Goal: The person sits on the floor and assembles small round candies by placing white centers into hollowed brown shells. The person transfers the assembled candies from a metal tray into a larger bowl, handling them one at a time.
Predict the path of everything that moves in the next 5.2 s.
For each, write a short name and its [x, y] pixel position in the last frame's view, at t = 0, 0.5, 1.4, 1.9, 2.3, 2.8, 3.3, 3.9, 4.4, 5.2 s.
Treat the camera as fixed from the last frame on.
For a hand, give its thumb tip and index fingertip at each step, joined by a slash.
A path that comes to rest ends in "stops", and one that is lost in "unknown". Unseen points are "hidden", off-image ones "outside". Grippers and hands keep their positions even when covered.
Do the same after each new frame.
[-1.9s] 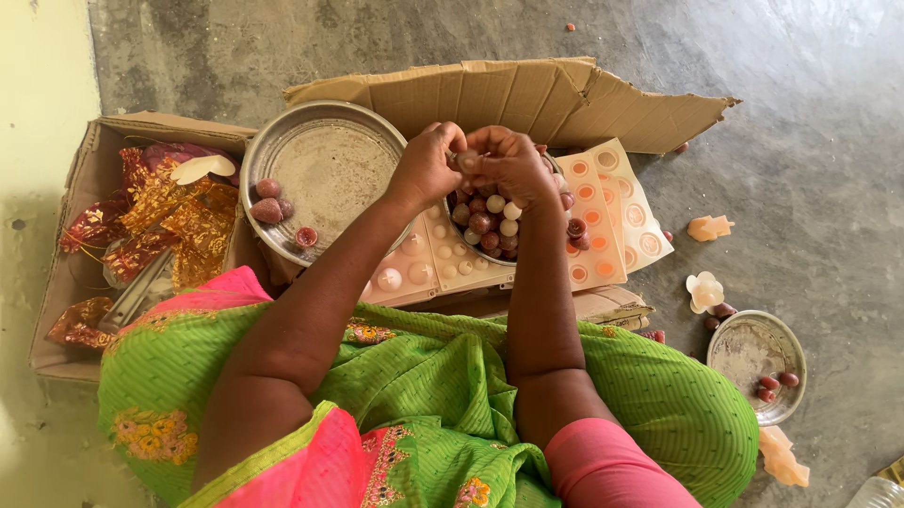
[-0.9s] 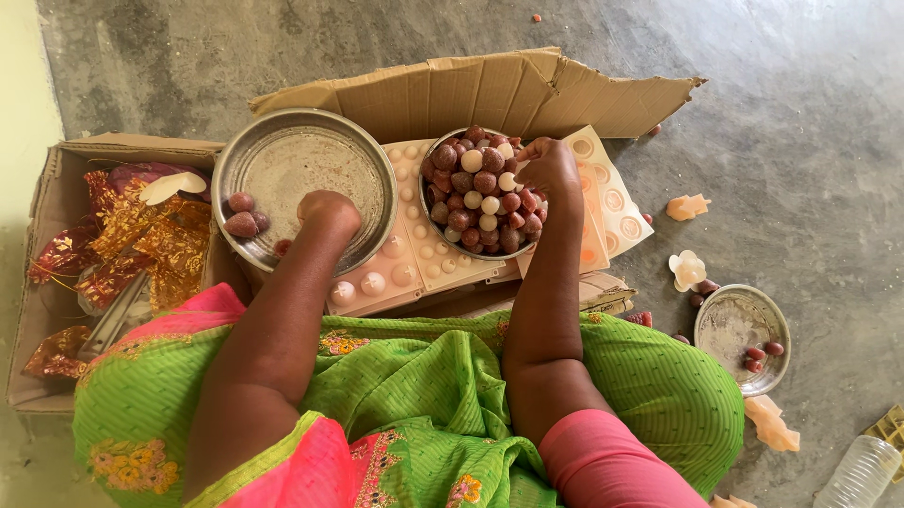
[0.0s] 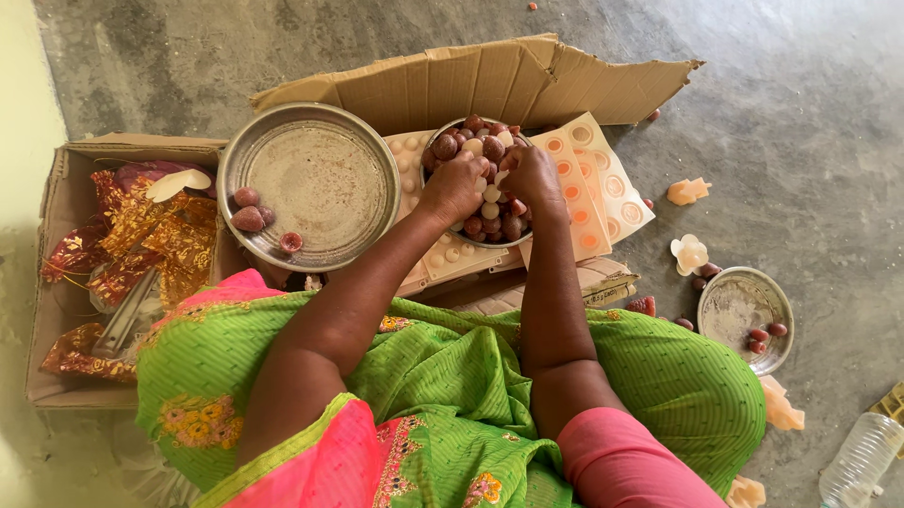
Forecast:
large brown cone-shaped candy: [247, 219] [247, 219] [247, 219] [247, 219] [247, 219] hidden hidden hidden [346, 189] [486, 172]
left hand: [475, 188]/[486, 171] [479, 182]/[491, 174] [485, 181]/[489, 179] [485, 182]/[488, 182] [423, 160]/[422, 148] [259, 170]/[259, 168] [262, 201]/[259, 193] [262, 212]/[259, 199] [346, 181]/[341, 161] [483, 160]/[486, 160]
right hand: [503, 186]/[506, 172] [516, 190]/[523, 166] [517, 184]/[526, 164] [517, 184]/[527, 164] [502, 166]/[511, 151] [388, 186]/[388, 162] [307, 273]/[272, 257] [470, 119]/[480, 106] [538, 141]/[541, 125] [528, 179]/[528, 163]

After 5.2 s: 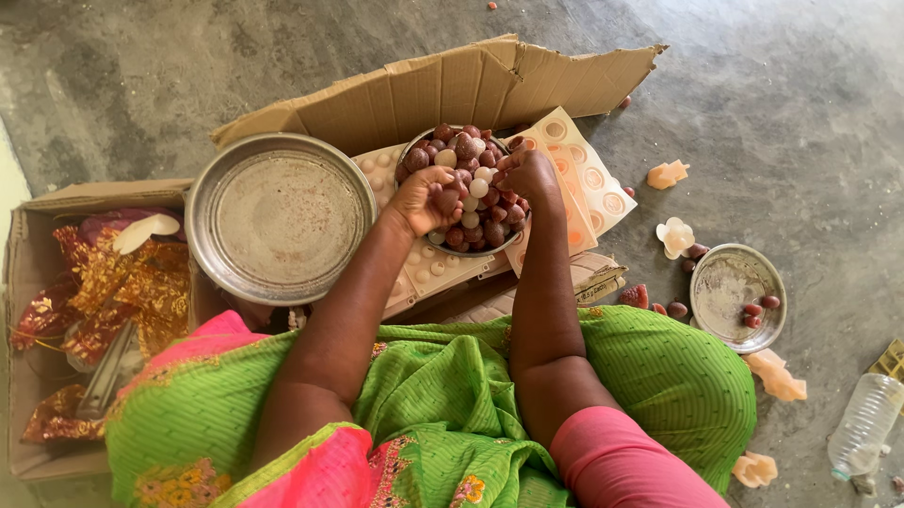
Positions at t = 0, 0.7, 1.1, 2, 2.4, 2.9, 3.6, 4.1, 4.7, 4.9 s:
large brown cone-shaped candy: [446, 202] [430, 186] hidden hidden hidden hidden hidden hidden hidden hidden
left hand: [452, 175]/[455, 174] [445, 153]/[443, 157] [434, 152]/[426, 155] [433, 152]/[424, 157] [443, 152]/[437, 156] [430, 165]/[426, 151] [429, 159]/[423, 152] [436, 155]/[427, 146] [398, 149]/[392, 135] [401, 149]/[395, 136]
right hand: [502, 185]/[500, 169] [504, 171]/[507, 160] [475, 153]/[481, 137] [470, 152]/[471, 131] [443, 170]/[434, 148] [466, 160]/[466, 141] [473, 160]/[467, 148] [439, 172]/[424, 145] [444, 171]/[420, 148] [434, 167]/[413, 151]

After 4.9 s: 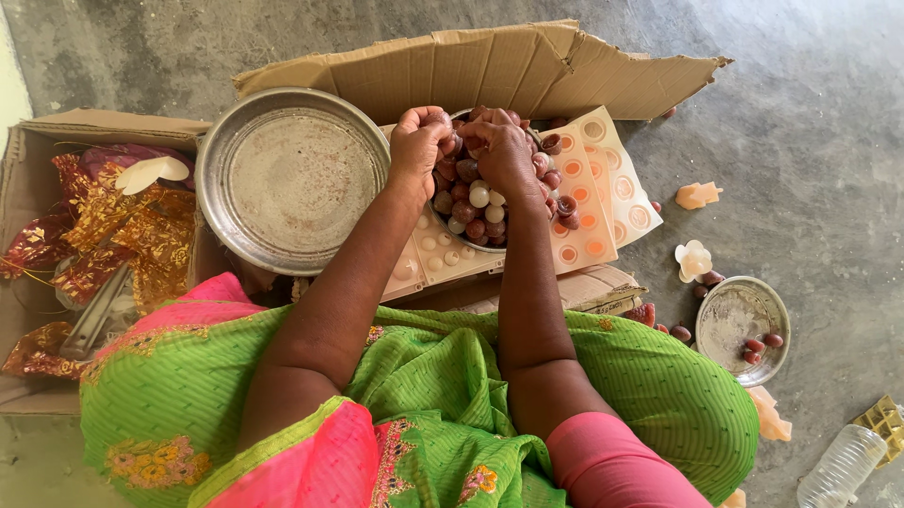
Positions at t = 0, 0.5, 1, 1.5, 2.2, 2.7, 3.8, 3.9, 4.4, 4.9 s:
left hand: [448, 128]/[443, 113] [450, 128]/[444, 112] [447, 119]/[438, 112] [458, 123]/[448, 116] [448, 128]/[444, 124] [445, 120]/[441, 119] [462, 126]/[458, 125] [469, 124]/[465, 123] [493, 109]/[489, 103] [461, 138]/[458, 138]
right hand: [478, 155]/[460, 133] [473, 158]/[467, 140] [473, 158]/[464, 145] [460, 159]/[460, 128] [460, 168]/[461, 143] [451, 181]/[445, 179] [511, 166]/[507, 151] [527, 170]/[526, 156] [586, 170]/[590, 146] [611, 122]/[599, 93]

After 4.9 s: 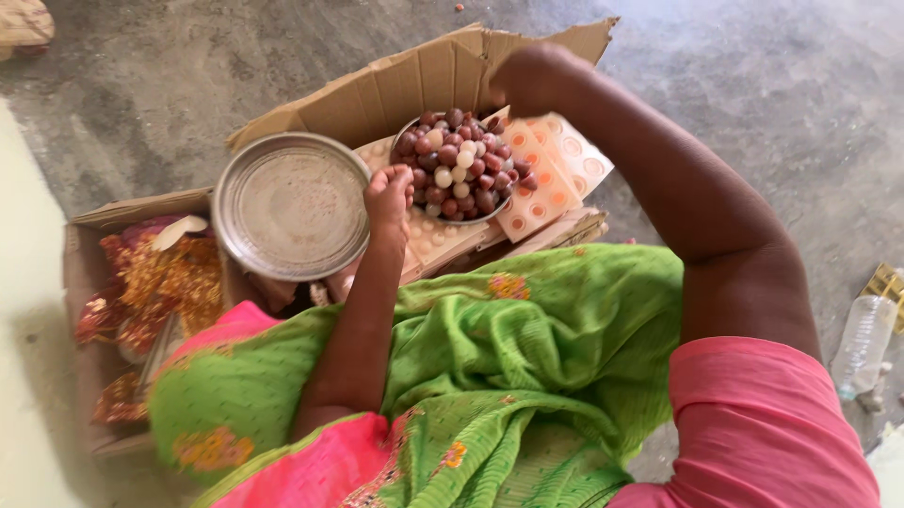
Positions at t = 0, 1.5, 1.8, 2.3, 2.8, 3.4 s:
large brown cone-shaped candy: hidden hidden [455, 235] [432, 209] [430, 214] [429, 216]
left hand: [407, 170]/[405, 171] [432, 187]/[443, 182] [448, 212]/[457, 214] [420, 194]/[428, 192] stops
right hand: [517, 115]/[500, 96] [475, 180]/[453, 164] [513, 208]/[504, 192] [505, 219]/[500, 194] [505, 216]/[504, 194] [511, 199]/[510, 187]

